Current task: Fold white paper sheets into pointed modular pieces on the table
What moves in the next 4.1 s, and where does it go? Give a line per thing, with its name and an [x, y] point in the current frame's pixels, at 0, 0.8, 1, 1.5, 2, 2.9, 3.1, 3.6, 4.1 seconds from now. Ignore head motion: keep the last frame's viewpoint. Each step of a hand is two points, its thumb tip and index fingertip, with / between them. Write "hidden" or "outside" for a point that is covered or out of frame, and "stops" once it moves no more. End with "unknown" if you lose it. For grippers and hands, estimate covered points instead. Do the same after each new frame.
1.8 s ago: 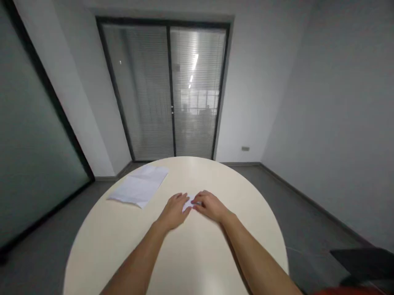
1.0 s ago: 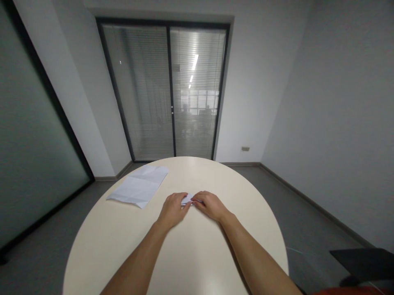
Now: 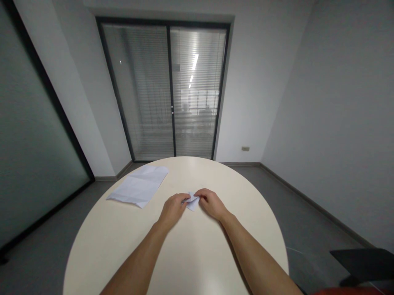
left hand: [185, 203]/[191, 197] [188, 204]/[190, 202] [189, 204]/[190, 205] [188, 206]/[191, 202] [189, 206]/[193, 201] [189, 204]/[191, 201] [190, 207]/[191, 201] [192, 212]/[190, 199] [187, 205]/[188, 190]
right hand: [203, 199]/[194, 197] [197, 203]/[192, 200] [197, 204]/[192, 202] [195, 210]/[191, 201] [195, 208]/[188, 200] [197, 201]/[194, 201] [195, 205]/[193, 202] [195, 213]/[191, 197] [195, 205]/[192, 187]

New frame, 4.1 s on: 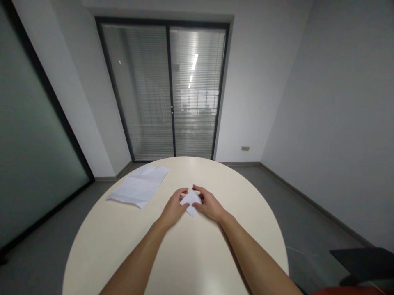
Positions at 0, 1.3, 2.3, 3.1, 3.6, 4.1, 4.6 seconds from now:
small folded white paper piece: [191, 202] [191, 200] [186, 189] [191, 191] [191, 193] [192, 201] [192, 204]
left hand: [187, 205]/[188, 190] [185, 190]/[187, 191] [167, 183]/[165, 184] [177, 185]/[176, 185] [177, 190]/[177, 186] [188, 198]/[190, 193] [186, 203]/[190, 200]
right hand: [195, 205]/[192, 187] [197, 190]/[195, 190] [205, 186]/[205, 180] [194, 204]/[196, 181] [197, 199]/[195, 189] [196, 202]/[194, 201] [195, 211]/[188, 203]

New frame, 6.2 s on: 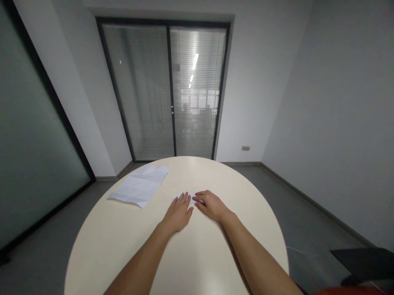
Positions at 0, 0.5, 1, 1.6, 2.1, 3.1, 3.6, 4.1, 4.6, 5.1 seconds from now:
small folded white paper piece: [192, 202] [196, 190] [217, 182] [226, 174] [225, 170] [229, 174] stops
white paper sheet: [140, 187] [140, 187] [140, 187] [140, 187] [140, 187] [142, 185] [143, 185] [148, 185] [181, 193] [192, 209]
left hand: [192, 207]/[191, 197] [190, 206]/[186, 193] [190, 207]/[187, 196] [188, 205]/[186, 195] [189, 205]/[186, 195] [153, 192]/[152, 194] [155, 193]/[154, 192] [163, 190]/[163, 191] [200, 215]/[199, 216] [190, 209]/[188, 195]
right hand: [197, 204]/[192, 199] [204, 198]/[202, 197] [221, 188]/[221, 189] [230, 182]/[230, 183] [224, 180]/[225, 170] [206, 191]/[207, 188] [206, 191]/[208, 188] [205, 192]/[206, 189] [196, 184]/[199, 179] [193, 201]/[197, 191]

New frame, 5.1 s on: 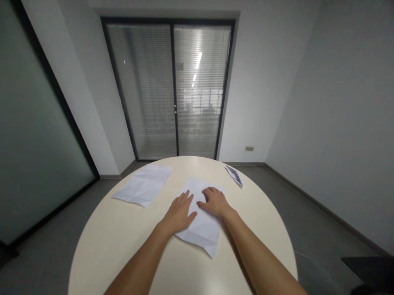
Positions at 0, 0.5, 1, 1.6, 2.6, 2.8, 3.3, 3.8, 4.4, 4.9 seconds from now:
white paper sheet: [198, 212] [200, 233] [199, 223] [197, 206] [195, 199] [195, 199] [199, 202] [198, 215] [196, 212] [194, 209]
left hand: [196, 212]/[193, 197] [190, 205]/[192, 196] [192, 205]/[193, 198] [187, 203]/[189, 195] [191, 207]/[190, 196] [191, 208]/[190, 197] [192, 211]/[194, 200] [196, 213]/[196, 200] [190, 209]/[192, 198] [190, 207]/[188, 197]
right hand: [199, 203]/[203, 193] [191, 214]/[192, 196] [197, 200]/[205, 189] [193, 205]/[196, 193] [197, 202]/[198, 191] [201, 199]/[204, 189] [200, 197]/[204, 190] [200, 196]/[202, 188] [200, 197]/[203, 188] [210, 194]/[217, 187]

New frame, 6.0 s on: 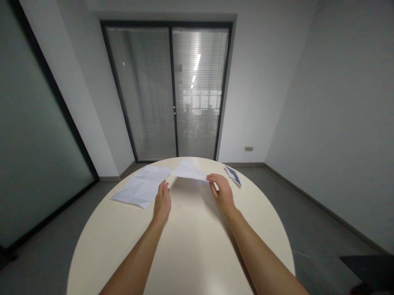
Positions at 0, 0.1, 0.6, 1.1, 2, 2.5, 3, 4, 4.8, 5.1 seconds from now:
white paper sheet: [188, 172] [187, 178] [183, 194] [185, 197] [190, 206] [187, 195] [185, 193] [183, 191] [188, 192] [188, 191]
left hand: [163, 184]/[166, 180] [151, 183]/[158, 178] [182, 200]/[180, 188] [190, 211]/[187, 197] [192, 210]/[191, 197] [187, 205]/[186, 196] [182, 201]/[180, 193] [184, 204]/[183, 194] [189, 212]/[189, 201] [189, 211]/[190, 201]
right hand: [211, 182]/[205, 180] [205, 187]/[199, 187] [193, 208]/[188, 207] [199, 194]/[197, 190] [199, 196]/[195, 192] [194, 201]/[192, 193] [188, 206]/[186, 196] [191, 205]/[189, 194] [197, 214]/[194, 204] [196, 217]/[194, 206]

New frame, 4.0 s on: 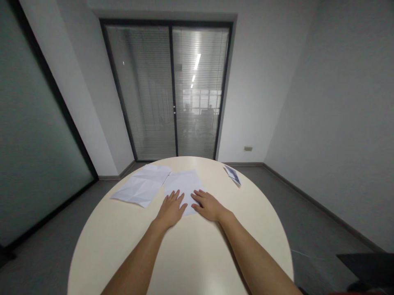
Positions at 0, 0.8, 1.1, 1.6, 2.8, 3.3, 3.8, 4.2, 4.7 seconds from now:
white paper sheet: [184, 192] [189, 192] [189, 192] [188, 190] [194, 194] stops
left hand: [185, 204]/[184, 195] [190, 212]/[190, 202] [190, 212]/[191, 202] [185, 212]/[187, 210] [180, 193]/[176, 190] [180, 195]/[175, 187] [178, 191]/[173, 185] stops
right hand: [192, 206]/[190, 195] [198, 214]/[195, 204] [197, 218]/[195, 207] [198, 206]/[196, 207] [210, 190]/[210, 186] [211, 188]/[211, 183] unknown

